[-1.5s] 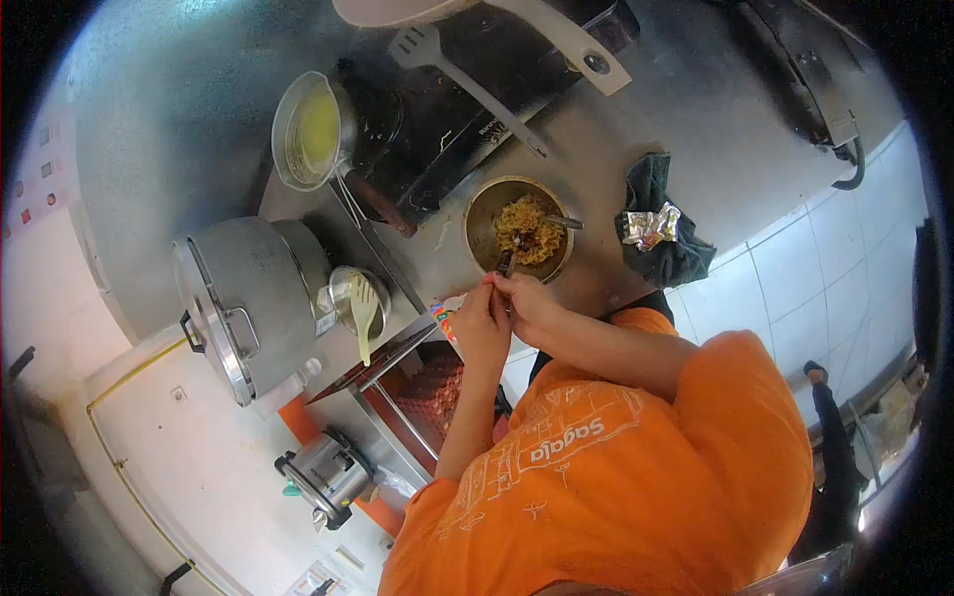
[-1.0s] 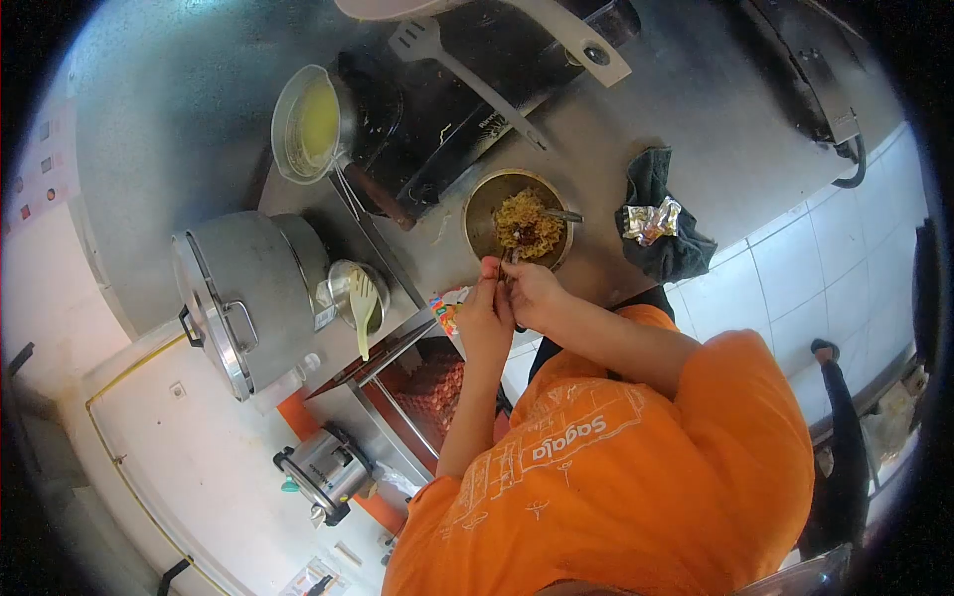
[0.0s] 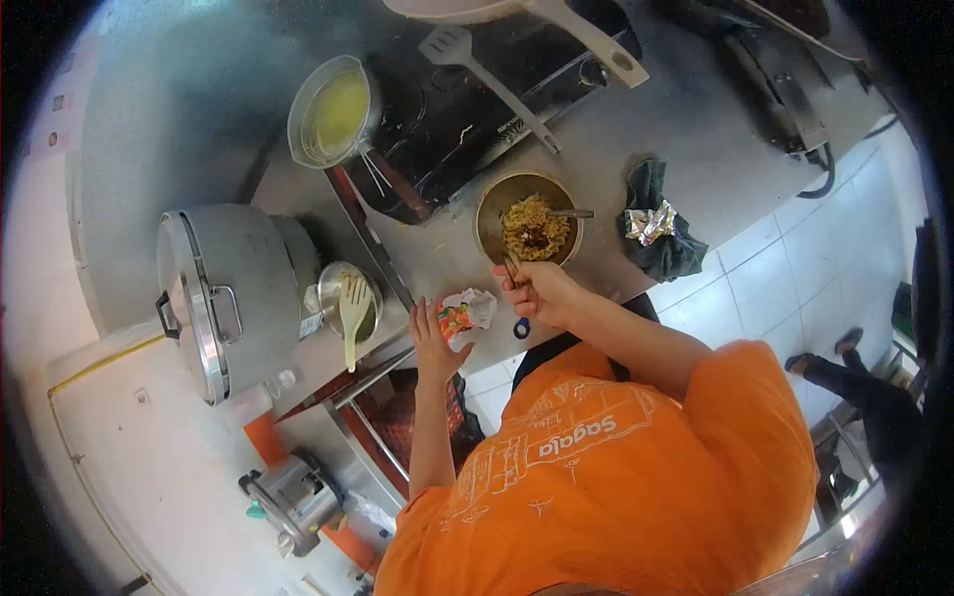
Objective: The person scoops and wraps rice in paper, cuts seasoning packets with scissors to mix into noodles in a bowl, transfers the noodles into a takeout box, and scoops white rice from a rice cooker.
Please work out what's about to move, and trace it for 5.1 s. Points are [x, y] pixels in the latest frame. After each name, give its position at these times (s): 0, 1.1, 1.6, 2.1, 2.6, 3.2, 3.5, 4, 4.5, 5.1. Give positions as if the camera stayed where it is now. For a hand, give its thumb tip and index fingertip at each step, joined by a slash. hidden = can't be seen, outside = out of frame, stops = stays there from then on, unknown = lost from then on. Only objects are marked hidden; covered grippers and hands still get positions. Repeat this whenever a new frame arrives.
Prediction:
metal spoon: [568, 213] [568, 213] [568, 213] [568, 213] [568, 213] [541, 204] [566, 205] [542, 226] [548, 227] [557, 246]
colorful instant noodle wrapper: [465, 313] [433, 338] [436, 331] [445, 334] [441, 324] stops
silver foil seasoning packet: [650, 223] [646, 220] [675, 204] [456, 319] hidden hidden hidden hidden hidden hidden
left hand: [470, 343]/[435, 300] [441, 355]/[407, 331] [444, 350]/[406, 325] [451, 353]/[408, 324] [443, 346]/[403, 324] [495, 291]/[502, 283] [501, 263]/[499, 266] [503, 268]/[500, 269] [500, 273]/[496, 281] [497, 266]/[495, 270]
right hand: [512, 273]/[502, 270] [628, 242]/[653, 234] [661, 216]/[677, 213] [440, 349]/[445, 330] [437, 346]/[437, 336] [530, 210]/[535, 202] [559, 214]/[560, 208] [549, 236]/[547, 228] [560, 235]/[562, 225] [565, 240]/[568, 234]

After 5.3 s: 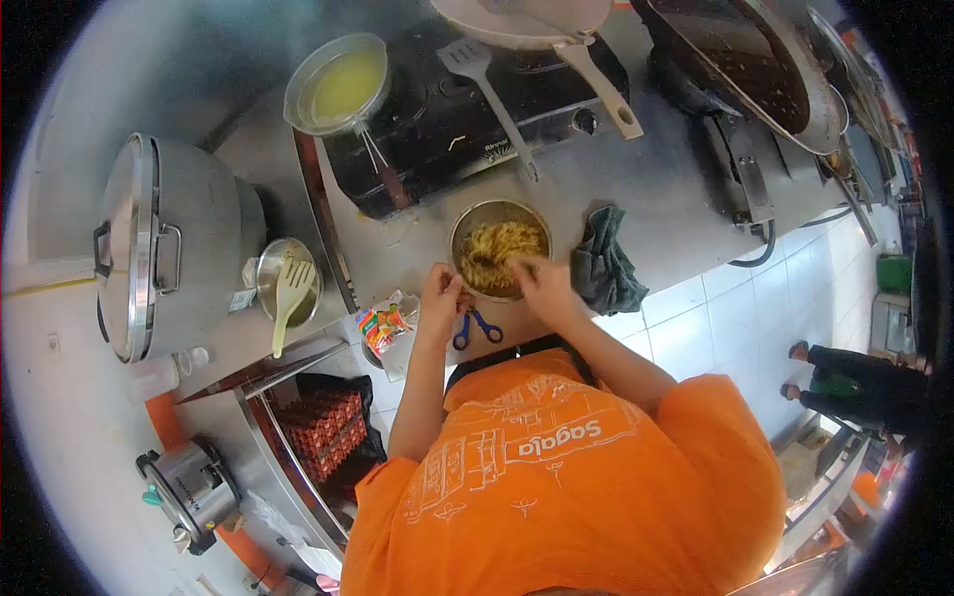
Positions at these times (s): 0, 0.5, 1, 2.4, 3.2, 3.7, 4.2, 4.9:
metal spoon: [501, 262] [518, 292] [503, 280] [509, 281] [518, 288] [524, 264] [518, 274] [519, 276]
cooked yellow noodles: [501, 250] [501, 276] [501, 247] [502, 258] [499, 265] [497, 256] [496, 262] [501, 253]
left hand: [461, 274]/[458, 276] [461, 282]/[457, 285] [468, 280]/[465, 281] [467, 288]/[463, 290] [467, 292]/[463, 294] [469, 283]/[466, 285] [460, 284]/[456, 286] [474, 278]/[468, 280]
right hand: [519, 266]/[521, 260] [536, 296]/[533, 287] [525, 292]/[519, 280] [526, 295]/[523, 286] [534, 290]/[530, 284] [539, 278]/[534, 265] [529, 276]/[527, 268] [536, 286]/[531, 277]

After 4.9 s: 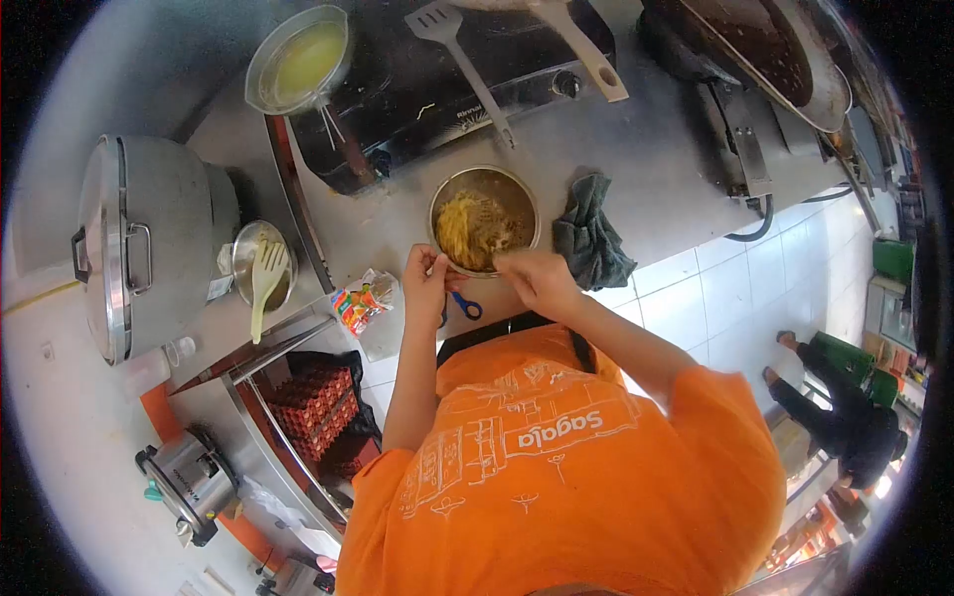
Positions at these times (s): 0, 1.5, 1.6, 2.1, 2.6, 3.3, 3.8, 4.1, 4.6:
steel mixing bowl: [484, 221] [473, 219] [467, 214] [469, 228] [485, 239] [530, 279] [746, 396] [789, 399] [859, 356]
metal spoon: [493, 252] [506, 199] [481, 235] [488, 269] [501, 250] [569, 306] [746, 430] [789, 422] [860, 372]
cooked yellow noodles: [474, 226] [473, 215] [469, 226] [463, 254] [466, 248] [529, 295] [744, 402] [788, 403] [857, 358]
left hand: [446, 255]/[440, 257] [438, 258]/[432, 262] [435, 255]/[429, 259] [428, 257]/[428, 260] [441, 253]/[439, 260] [488, 290]/[485, 281] [732, 396]/[735, 387] [784, 395]/[788, 387] [859, 343]/[861, 338]
right hand: [511, 263]/[506, 253] [520, 214]/[517, 203] [498, 246]/[491, 234] [508, 284]/[502, 275] [518, 262]/[518, 254] [593, 320]/[592, 311] [737, 444]/[745, 441] [784, 429]/[790, 428] [855, 382]/[860, 379]

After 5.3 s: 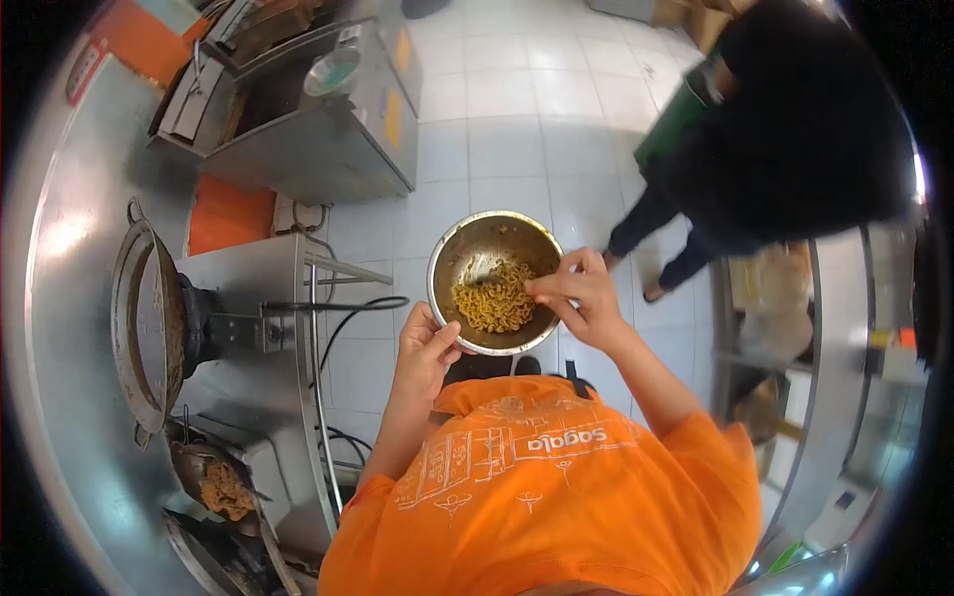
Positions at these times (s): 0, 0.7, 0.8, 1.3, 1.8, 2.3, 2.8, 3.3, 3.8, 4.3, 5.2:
steel mixing bowl: [496, 282] outside outside outside outside outside outside outside outside outside outside
metal spoon: [519, 288] outside outside outside outside outside outside outside outside outside outside
cooked yellow noodles: [495, 299] [514, 19] outside outside outside outside outside outside outside outside outside
left hand: [455, 325]/[447, 315] outside outside outside outside outside outside outside outside outside outside
right hand: [547, 293]/[539, 283] [544, 5]/outside outside outside outside outside outside outside outside outside outside

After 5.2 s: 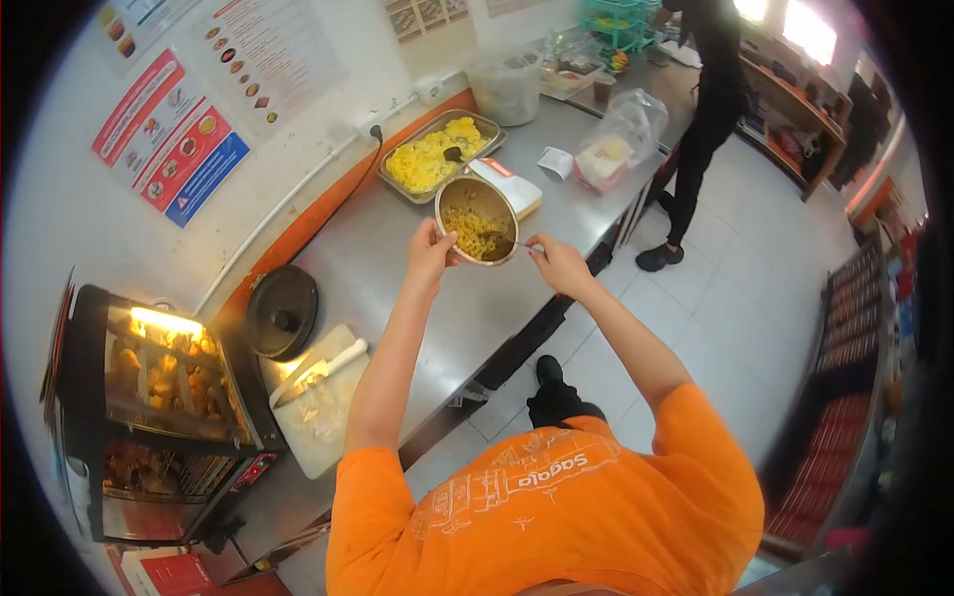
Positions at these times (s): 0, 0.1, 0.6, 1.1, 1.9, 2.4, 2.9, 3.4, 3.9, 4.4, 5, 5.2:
steel mixing bowl: [477, 219] [486, 180] [508, 163] [510, 168] [508, 166] [511, 164] [510, 155] [500, 148] [455, 161] [415, 470] outside outside
metal spoon: [514, 244] [513, 198] [531, 177] [527, 177] [527, 180] [532, 182] [524, 181] [534, 196] [519, 166] [426, 498] outside outside
cooked yellow noodles: [477, 234] [481, 196] [505, 184] [505, 195] [515, 204] [515, 205] [515, 205] [515, 205] [515, 205] [515, 205] hidden hidden
left hand: [454, 230]/[450, 229] [470, 198]/[466, 199] [495, 182]/[493, 180] [494, 186]/[493, 187] [491, 183]/[488, 185] [490, 181]/[488, 183] [490, 176]/[490, 178] [483, 174]/[482, 176] [454, 188]/[450, 192] [433, 506]/[431, 510] outside outside
right hand: [534, 253]/[531, 248] [536, 206]/[535, 204] [547, 184]/[546, 183] [546, 190]/[534, 182] [551, 190]/[539, 181] [551, 195]/[537, 180] [552, 200]/[536, 187] [557, 208]/[543, 198] [546, 188]/[537, 177] [452, 491]/[443, 504] outside outside

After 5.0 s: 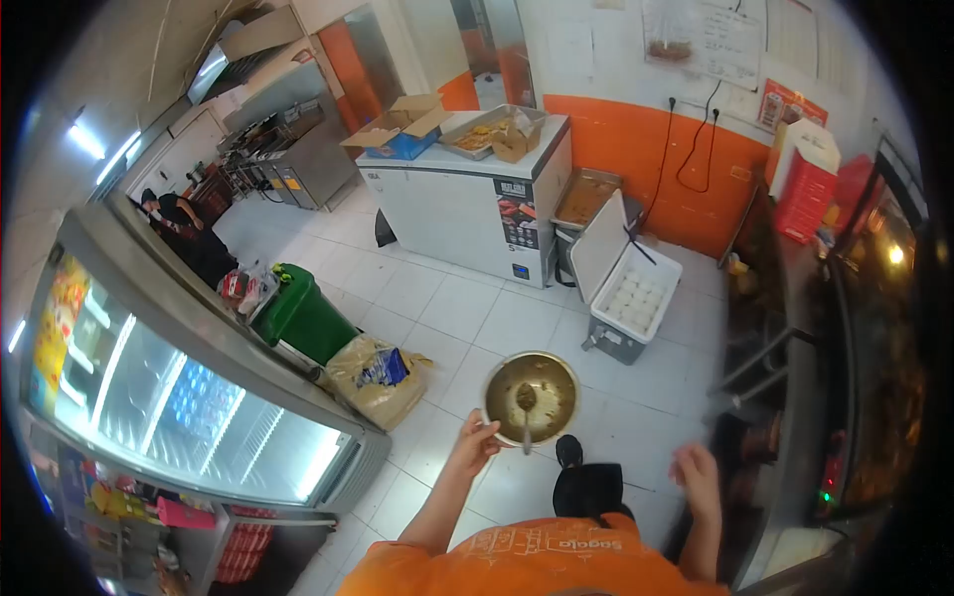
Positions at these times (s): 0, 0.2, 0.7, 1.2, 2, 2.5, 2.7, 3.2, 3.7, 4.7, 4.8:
steel mixing bowl: [531, 398] [446, 336] [343, 281] [329, 188] [260, 186] [241, 198] [234, 205] [222, 181] [211, 194] [208, 177] [206, 180]
metal spoon: [526, 413] [453, 345] [351, 284] [334, 190] [262, 187] [243, 199] [235, 205] [222, 183] [212, 194] [208, 177] [207, 179]
left hand: [497, 423]/[491, 416] [425, 364]/[419, 357] [345, 298]/[339, 302] [323, 199]/[320, 202] [258, 191]/[256, 194] [240, 201]/[238, 204] [234, 206]/[231, 209] [218, 186]/[218, 187] [209, 195]/[208, 197] [205, 180]/[205, 181] [204, 181]/[204, 182]
right hand: [680, 454]/[675, 459] [596, 295]/[597, 297] [499, 272]/[504, 273] [462, 231]/[467, 234] [347, 195]/[352, 197] [288, 194]/[291, 196] [254, 195]/[255, 196] [282, 187]/[285, 187] [228, 192]/[229, 193] [212, 173]/[212, 174] [210, 176]/[211, 177]

